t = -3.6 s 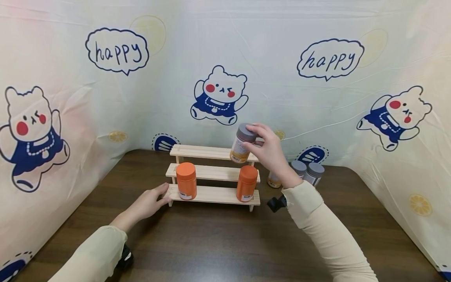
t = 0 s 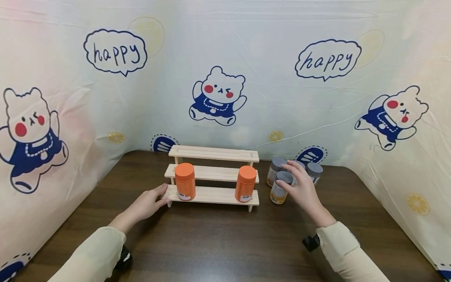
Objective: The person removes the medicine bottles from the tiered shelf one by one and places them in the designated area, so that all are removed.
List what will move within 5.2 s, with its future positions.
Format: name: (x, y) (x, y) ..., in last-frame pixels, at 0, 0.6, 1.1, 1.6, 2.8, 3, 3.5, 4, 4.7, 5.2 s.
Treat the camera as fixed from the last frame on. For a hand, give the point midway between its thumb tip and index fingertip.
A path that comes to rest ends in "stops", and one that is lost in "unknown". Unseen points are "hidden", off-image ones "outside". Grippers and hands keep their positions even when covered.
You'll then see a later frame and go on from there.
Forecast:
orange medicine bottle: (245, 183) (245, 183) (245, 184) (245, 183) (255, 175) (263, 170) (282, 163) (301, 162) (311, 172) (303, 186)
right hand: (273, 175) (253, 174) (240, 179) (238, 181) (251, 171) (258, 167) (281, 160) (301, 158) (309, 167) (299, 181)

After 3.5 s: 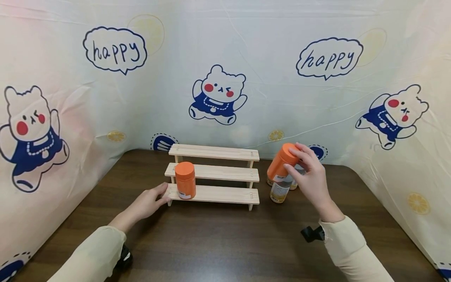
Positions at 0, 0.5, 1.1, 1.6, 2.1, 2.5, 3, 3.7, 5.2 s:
orange medicine bottle: (283, 163) (301, 162) (312, 171) (303, 186) (299, 189) stops
right hand: (281, 159) (302, 157) (309, 167) (300, 180) (295, 184) (295, 185) (295, 185) (291, 172) (207, 165)

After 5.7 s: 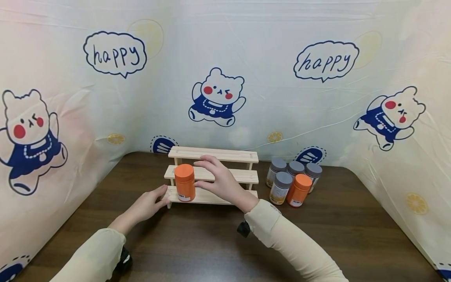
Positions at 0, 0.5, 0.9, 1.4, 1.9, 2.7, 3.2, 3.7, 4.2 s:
orange medicine bottle: (185, 183) (185, 183) (184, 183) (185, 182) (185, 183) (199, 182) (219, 174) (241, 167) (264, 160)
right hand: (187, 175) (178, 180) (175, 180) (175, 180) (174, 180) (190, 179) (211, 171) (234, 163) (260, 155)

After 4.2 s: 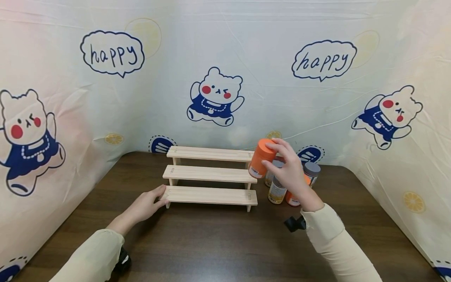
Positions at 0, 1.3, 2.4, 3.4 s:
orange medicine bottle: (262, 159) (326, 164) (315, 190) (315, 191)
right hand: (258, 154) (325, 158) (312, 185) (312, 186)

